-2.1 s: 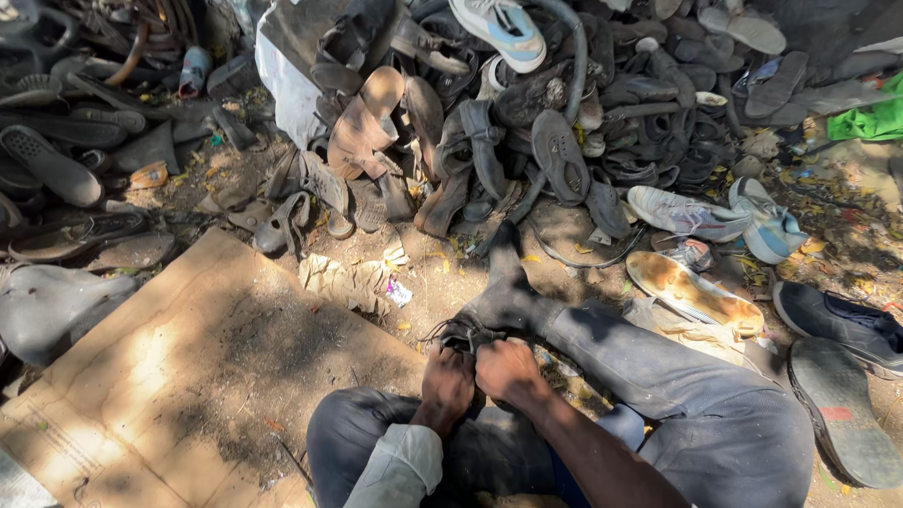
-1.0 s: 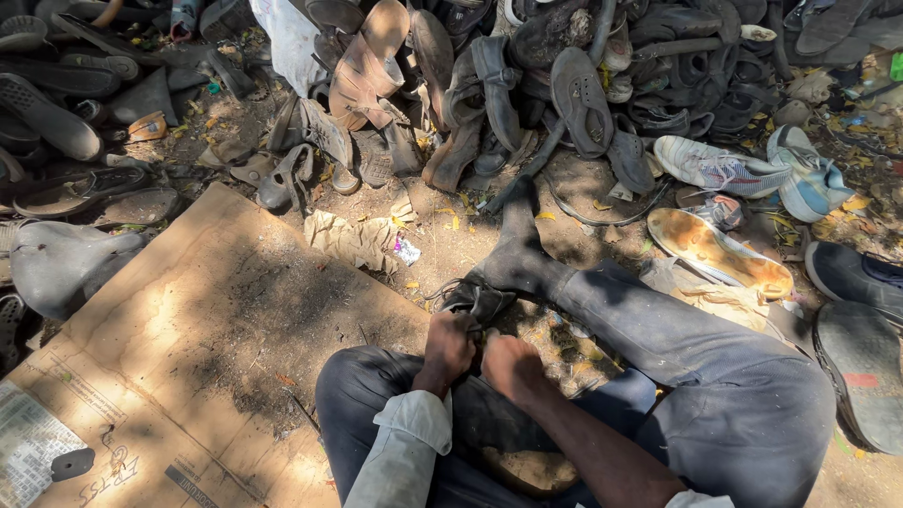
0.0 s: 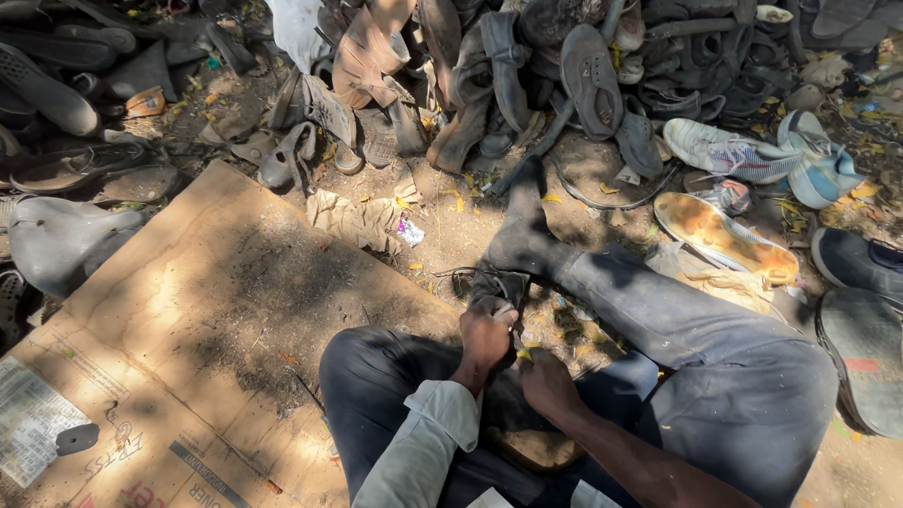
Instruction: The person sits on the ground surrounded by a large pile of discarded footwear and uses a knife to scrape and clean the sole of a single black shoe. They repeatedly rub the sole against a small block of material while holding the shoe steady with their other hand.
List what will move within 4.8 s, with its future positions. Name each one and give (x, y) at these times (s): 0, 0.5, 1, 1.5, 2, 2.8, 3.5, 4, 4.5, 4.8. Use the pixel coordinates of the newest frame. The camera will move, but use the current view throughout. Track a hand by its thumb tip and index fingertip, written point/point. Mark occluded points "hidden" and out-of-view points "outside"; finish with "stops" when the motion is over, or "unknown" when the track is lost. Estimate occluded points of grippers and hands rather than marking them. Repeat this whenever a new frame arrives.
yellow-handled knife: (519, 347) (537, 377) (537, 375) (541, 371) (544, 366) (500, 331) (488, 353) (522, 323) (504, 361) (498, 351)
black lace-up shoe: (497, 299) (512, 310) (523, 311) (537, 321) (546, 320) (447, 305) (442, 304) (488, 279) (491, 301) (490, 293)
left hand: (512, 314)/(507, 310) (529, 324)/(526, 320) (540, 319)/(540, 316) (550, 311)/(547, 312) (529, 342)/(536, 333) (491, 276)/(490, 283) (466, 268)/(468, 268) (519, 272)/(501, 272) (498, 283)/(493, 280) (494, 270)/(492, 271)
right hand: (521, 364)/(524, 366) (536, 387)/(541, 384) (534, 388)/(540, 391) (517, 374)/(516, 379) (540, 372)/(535, 379) (497, 345)/(506, 340) (486, 359)/(499, 358) (519, 326)/(525, 332) (504, 361)/(509, 358) (494, 369)/(498, 371)

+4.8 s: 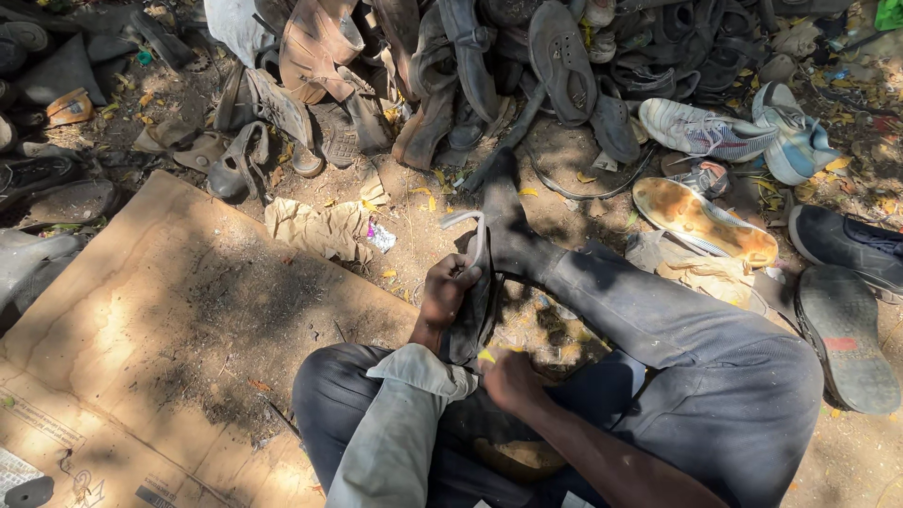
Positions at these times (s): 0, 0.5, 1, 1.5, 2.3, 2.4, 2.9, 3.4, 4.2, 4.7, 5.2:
yellow-handled knife: (484, 354) (487, 385) (522, 361) (523, 394) (503, 325) (470, 309) (658, 277) hidden hidden (483, 371) (531, 347)
black lace-up shoe: (473, 296) (477, 294) (492, 295) (505, 301) (452, 310) (447, 308) (444, 298) (449, 307) (442, 312) (414, 314) (409, 320)
black fabric scrap: hidden hidden hidden hidden hidden hidden (635, 283) (722, 253) stops
left hand: (476, 272)/(473, 273) (475, 335)/(451, 309) (516, 331)/(503, 338) (525, 323)/(531, 330) (449, 329)/(452, 336) (444, 330)/(443, 334) (474, 291)/(452, 267) (464, 279)/(448, 279) (461, 294)/(454, 289) (435, 279)/(429, 283) (417, 280)/(389, 270)
right hand: (481, 374)/(485, 374) (485, 398)/(490, 387) (519, 373)/(523, 373) (515, 405)/(517, 409) (497, 363)/(508, 346) (470, 345)/(484, 324) (641, 310)/(663, 286) (511, 307)/(512, 301) (492, 320)/(494, 316) (494, 385)/(500, 382) (540, 358)/(543, 343)

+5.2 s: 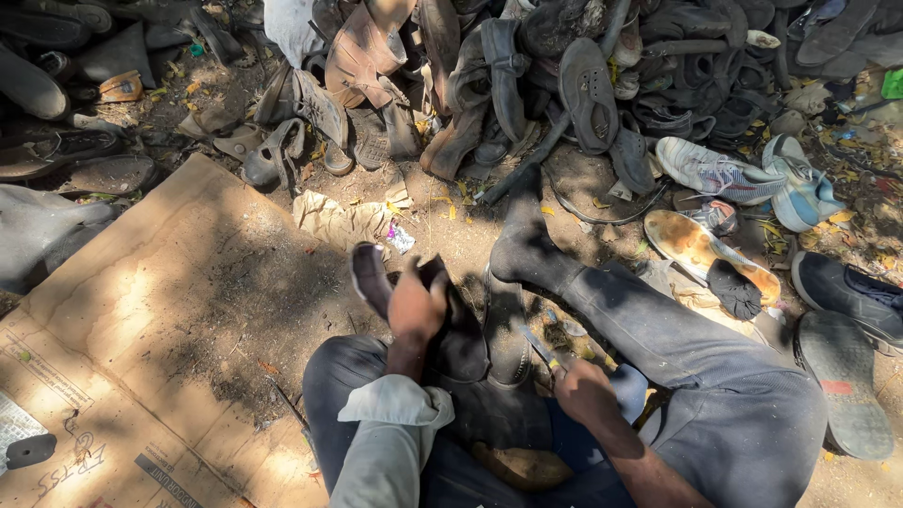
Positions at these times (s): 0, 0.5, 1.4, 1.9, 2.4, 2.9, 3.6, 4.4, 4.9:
yellow-handled knife: (545, 354) (534, 347) (544, 303) (536, 295) (495, 331) (506, 325) (542, 307) (524, 319) hidden
black lace-up shoe: (430, 313) (476, 345) (516, 321) (361, 240) hidden hidden hidden hidden hidden
worn brown shoe: (450, 147) (450, 147) (450, 147) (450, 147) (460, 135) (446, 200) (444, 255) (465, 289) (480, 292)
left hand: (442, 274)/(415, 262) (494, 321)/(470, 295) (514, 302)/(483, 284) (332, 234)/(337, 241) (472, 156)/(443, 129) (434, 195)/(435, 208) (452, 280)/(441, 258) (463, 294)/(460, 296) (480, 313)/(484, 306)
right hand: (553, 366)/(557, 351) (535, 362)/(528, 346) (547, 327)/(554, 311) (541, 320)/(544, 306) (516, 315)/(515, 304) (515, 326)/(514, 313) (543, 326)/(546, 307) (536, 339)/(541, 322) (502, 310)/(506, 311)

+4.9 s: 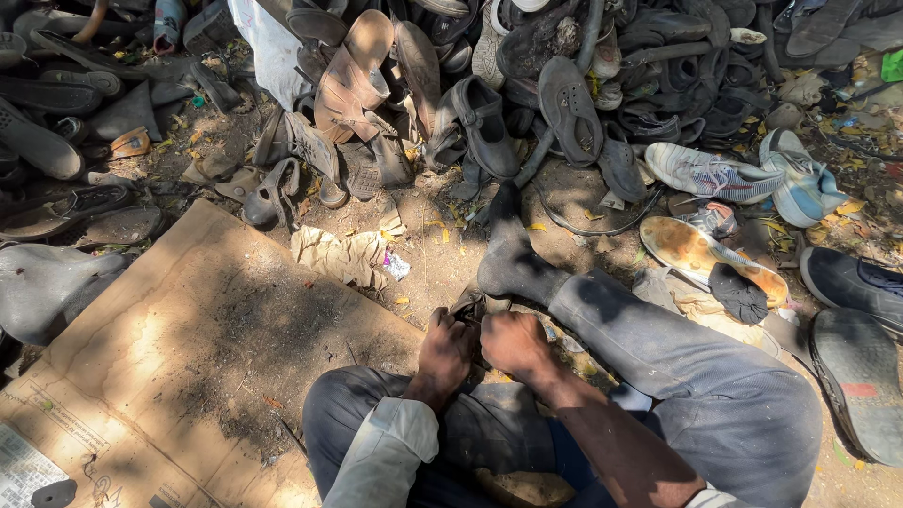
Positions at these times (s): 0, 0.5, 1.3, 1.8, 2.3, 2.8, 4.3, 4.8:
yellow-handled knife: hidden hidden hidden (487, 365) (521, 389) (527, 415) (523, 398) (530, 398)
worn brown shoe: (474, 319) (470, 321) (472, 328) (476, 325) (498, 334) (512, 342) (529, 344) (530, 355)
left hand: (469, 343)/(472, 337) (467, 338)/(468, 334) (467, 340)/(469, 334) (477, 348)/(478, 341) (515, 355)/(511, 349) (531, 350)/(534, 344) (545, 327)/(539, 323) (524, 362)/(537, 356)
right hand: (491, 339)/(496, 339) (497, 346)/(499, 356) (499, 364)/(501, 360) (493, 376)/(499, 379) (522, 409)/(524, 407) (527, 428)/(524, 430) (516, 401)/(512, 407) (528, 405)/(524, 416)

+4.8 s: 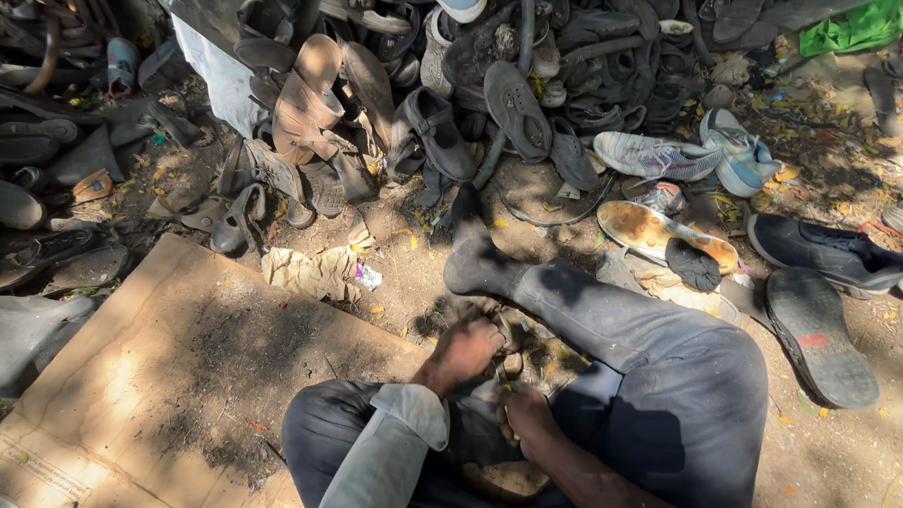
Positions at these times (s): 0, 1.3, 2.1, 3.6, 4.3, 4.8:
yellow-handled knife: (501, 381) (466, 353) (458, 377) (484, 384) (477, 395) (499, 387)
worn brown shoe: (492, 339) (418, 332) (423, 327) (453, 319) (455, 316) (473, 316)
left hand: (491, 347)/(502, 340) (443, 299)/(447, 305) (434, 295)/(437, 301) (457, 322)/(446, 324) (476, 349)/(434, 322) (484, 322)/(466, 332)
right hand: (499, 388)/(496, 399) (463, 365)/(471, 366) (455, 389)/(459, 385) (485, 405)/(495, 400) (477, 402)/(483, 406) (502, 368)/(507, 362)

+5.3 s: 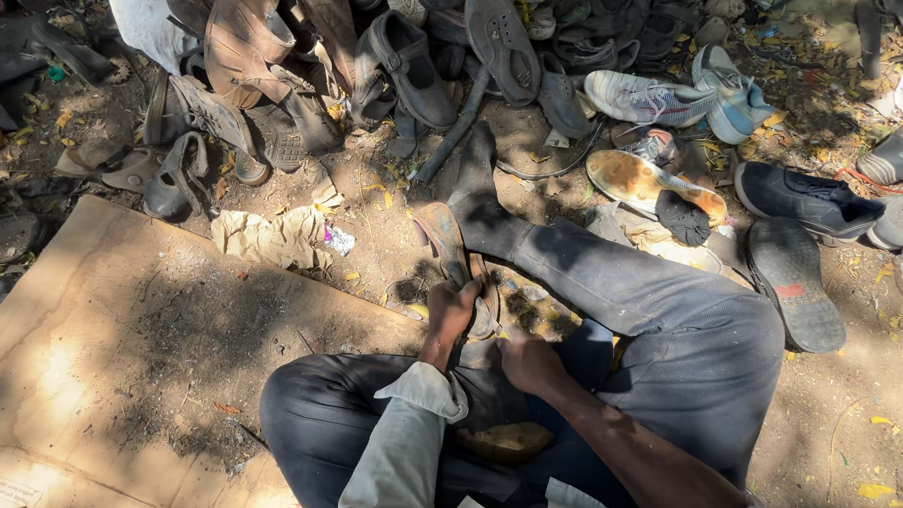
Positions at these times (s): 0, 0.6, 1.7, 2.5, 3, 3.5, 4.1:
yellow-handled knife: (501, 336) (495, 353) hidden hidden hidden (470, 318) (520, 314)
worn brown shoe: (460, 271) (459, 275) (445, 295) (441, 299) (446, 297) (444, 313) (380, 326)
left hand: (475, 282)/(461, 308) (469, 287)/(466, 301) (458, 261)/(427, 255) (441, 270)/(424, 263) (433, 271)/(432, 275) (430, 289)/(425, 289) (354, 287)/(350, 286)
right hand: (503, 351)/(508, 340) (491, 367)/(493, 374) (495, 301)/(497, 290) (464, 288)/(463, 282) (470, 295)/(468, 292) (491, 335)/(487, 335) (539, 334)/(522, 311)

